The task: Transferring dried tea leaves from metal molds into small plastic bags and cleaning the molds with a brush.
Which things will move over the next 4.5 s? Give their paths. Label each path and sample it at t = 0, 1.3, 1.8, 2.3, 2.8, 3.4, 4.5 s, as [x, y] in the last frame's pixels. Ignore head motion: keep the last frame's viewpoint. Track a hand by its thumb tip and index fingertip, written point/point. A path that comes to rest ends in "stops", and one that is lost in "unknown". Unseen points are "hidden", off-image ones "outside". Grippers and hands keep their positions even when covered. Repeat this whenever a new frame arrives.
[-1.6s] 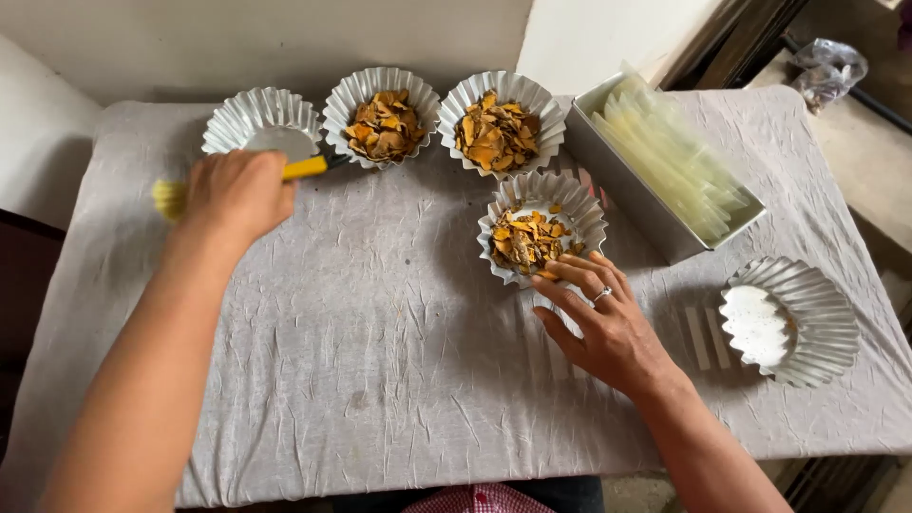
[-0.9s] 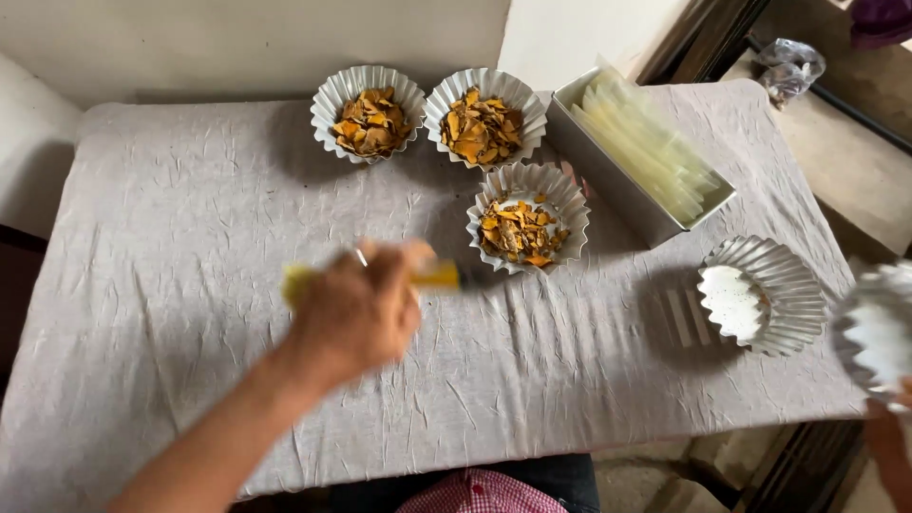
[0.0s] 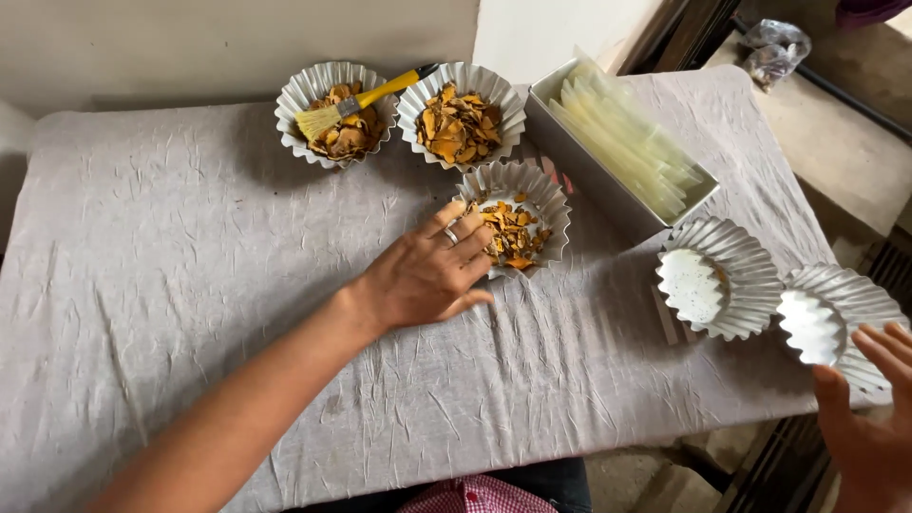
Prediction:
fluted metal mold with dried leaves: [510, 218] [414, 237] [395, 226] [395, 226] [395, 226] [395, 226] [408, 282]
small clear plastic bag: hidden [658, 155] [515, 267] [433, 306] [439, 324] [429, 331] [487, 250]
left hand: [493, 303]/[474, 259] [408, 300]/[378, 288] [478, 330]/[457, 281] [446, 327]/[431, 273] [434, 335]/[449, 319] [427, 328]/[432, 317] [413, 312]/[422, 302]
right hand: [819, 367]/[858, 334] [722, 176]/[728, 177] [590, 259]/[596, 255] [379, 381]/[436, 213] [425, 351]/[414, 259] [414, 389]/[408, 255] [469, 285]/[467, 193]

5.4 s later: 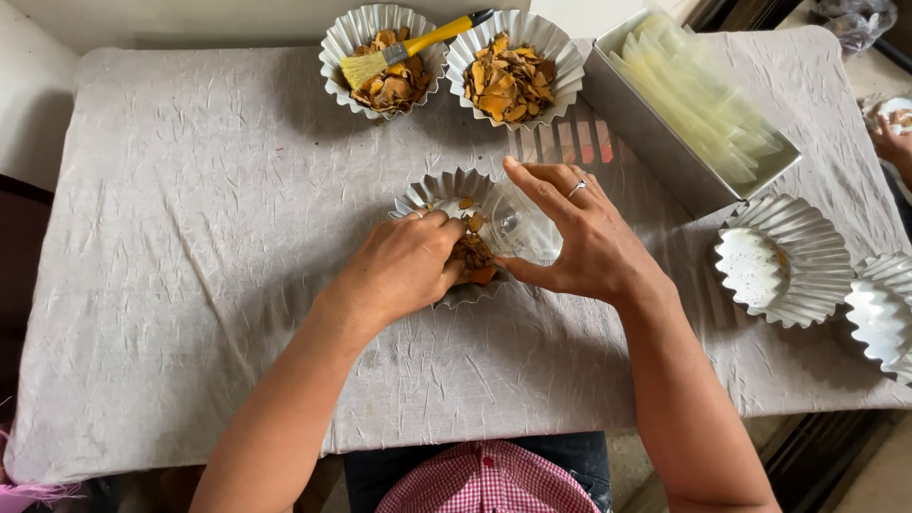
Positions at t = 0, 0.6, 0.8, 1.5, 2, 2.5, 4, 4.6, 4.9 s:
small clear plastic bag: [523, 224] [514, 228] [511, 231] [514, 231] [535, 208] [510, 233] [516, 224] [513, 225] [507, 221]
left hand: [458, 267]/[448, 247] [449, 245]/[459, 225] [456, 240]/[465, 221] [479, 224]/[495, 192] [410, 297]/[405, 297] [400, 321]/[391, 324] [435, 277]/[441, 240] [427, 244]/[438, 230] [446, 216]/[454, 187]
right hand: [506, 263]/[504, 162] [499, 264]/[499, 170] [490, 268]/[490, 174] [487, 263]/[502, 163] [500, 251]/[534, 151] [487, 271]/[498, 178] [493, 263]/[504, 169] [488, 266]/[499, 175] [484, 260]/[500, 165]

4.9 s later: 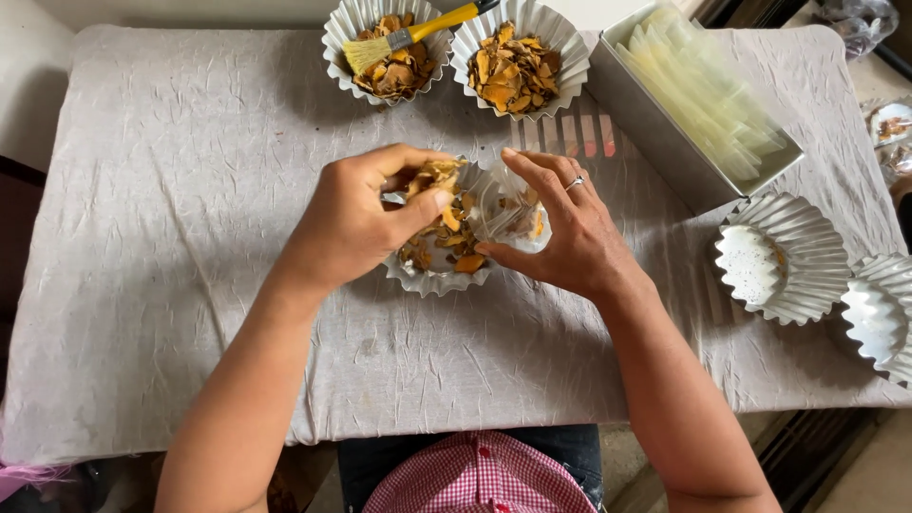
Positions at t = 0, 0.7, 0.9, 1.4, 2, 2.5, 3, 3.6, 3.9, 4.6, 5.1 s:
small clear plastic bag: [510, 211] [510, 210] [505, 210] [503, 209] [508, 209] [516, 215] [481, 144] [476, 159] [481, 164] [523, 207] [583, 187]
left hand: [450, 203]/[458, 174] [474, 203]/[479, 175] [464, 192]/[470, 163] [461, 199]/[470, 151] [479, 186]/[472, 182] [511, 226]/[508, 185] [429, 169]/[433, 137] [429, 169]/[420, 126] [428, 168]/[427, 149] [521, 259]/[508, 209] [483, 264]/[478, 177]
right hand: [486, 250]/[505, 154] [477, 248]/[505, 151] [477, 250]/[503, 152] [474, 249]/[499, 152] [476, 239]/[507, 153] [476, 240]/[508, 155] [567, 152]/[563, 132] [540, 174]/[539, 185] [556, 180]/[548, 187] [492, 231]/[540, 159] [512, 219]/[589, 136]

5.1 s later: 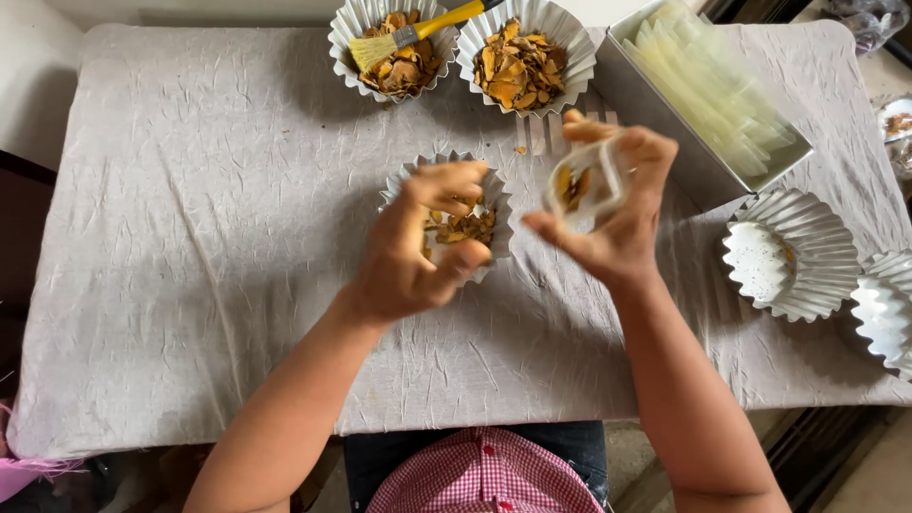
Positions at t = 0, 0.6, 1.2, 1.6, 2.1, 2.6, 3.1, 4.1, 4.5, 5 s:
small clear plastic bag: [587, 185] [538, 179] [530, 198] [521, 205] [519, 202] [500, 200] [504, 200] [520, 204] [554, 142] [544, 163]
left hand: [487, 262]/[481, 175] [480, 257]/[478, 212] [474, 252]/[471, 214] [457, 249]/[461, 224] [446, 232]/[456, 214] [468, 207]/[460, 165] [474, 189]/[474, 176] [508, 256]/[512, 190] [460, 229]/[490, 215] [475, 248]/[472, 226]
right hand: [516, 218]/[593, 134] [497, 250]/[551, 120] [495, 269]/[529, 137] [497, 249]/[515, 154] [502, 240]/[527, 143] [475, 241]/[509, 141] [476, 246]/[515, 143] [499, 237]/[537, 141] [527, 191]/[581, 125] [527, 205]/[565, 133]

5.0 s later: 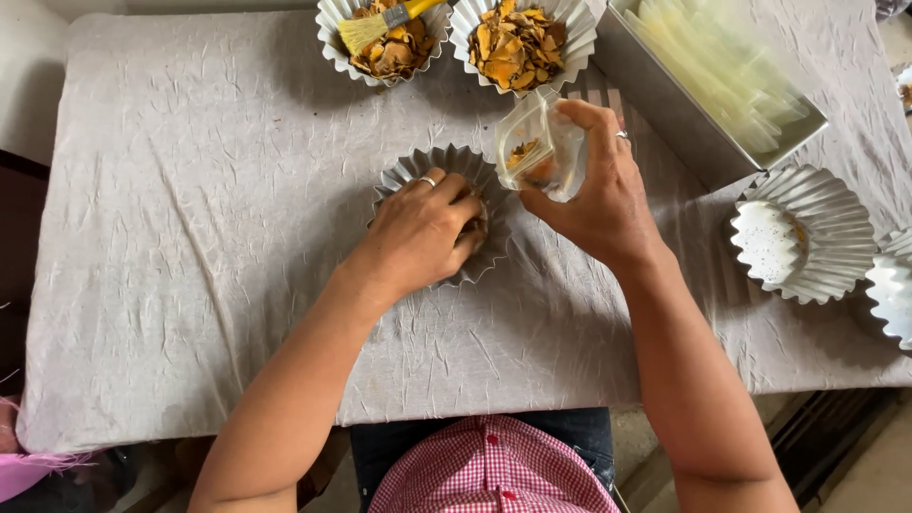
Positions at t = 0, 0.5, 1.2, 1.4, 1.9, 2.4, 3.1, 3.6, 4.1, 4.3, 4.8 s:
fluted metal mold with dried leaves: [442, 214] [442, 214] [442, 214] [442, 214] [442, 214] [442, 214] [442, 214] [442, 214] [442, 214] [442, 214] [419, 214]
small clear plastic bag: [540, 145] [534, 149] [524, 177] [523, 180] [509, 192] [507, 189] [544, 129] [537, 131] stops
left hand: [472, 235]/[468, 213] [395, 256]/[459, 209] [430, 233]/[449, 223] [440, 231]/[449, 217] [474, 178]/[468, 148] [446, 188]/[481, 150] [428, 177]/[444, 162] [431, 225]/[447, 216] [427, 212]/[441, 199] [381, 183]/[379, 156] [370, 188]/[381, 167]
right hand: [523, 190]/[561, 112] [522, 194]/[552, 114] [504, 218]/[524, 134] [509, 218]/[521, 138] [489, 234]/[511, 146] [489, 233]/[510, 143] [519, 182]/[562, 108] [528, 183]/[567, 100] [527, 184]/[563, 102] stops

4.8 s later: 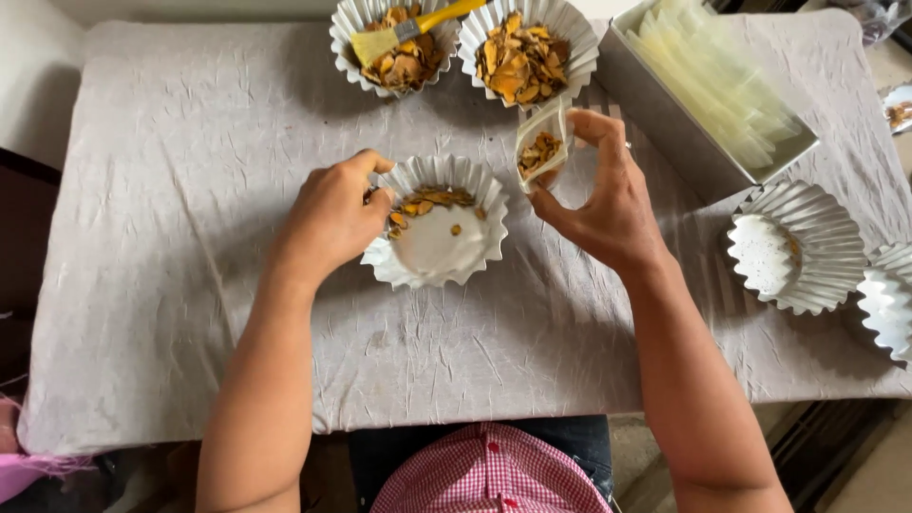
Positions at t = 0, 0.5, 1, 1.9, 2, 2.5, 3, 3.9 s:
small clear plastic bag: [543, 145] [542, 148] [519, 201] [510, 204] [509, 203] [518, 202] [505, 198] [521, 171]
left hand: [380, 195]/[391, 175] [397, 184]/[401, 160] [417, 230]/[423, 198] [467, 246]/[457, 199] [470, 240]/[456, 202] [456, 210]/[456, 206] [441, 188]/[444, 183] [431, 223]/[448, 214]
right hand: [528, 195]/[565, 113] [532, 196]/[570, 115] [517, 249]/[524, 167] [512, 256]/[512, 175] [510, 257]/[511, 175] [513, 254]/[518, 169] [514, 237]/[522, 160] [519, 219]/[543, 138]

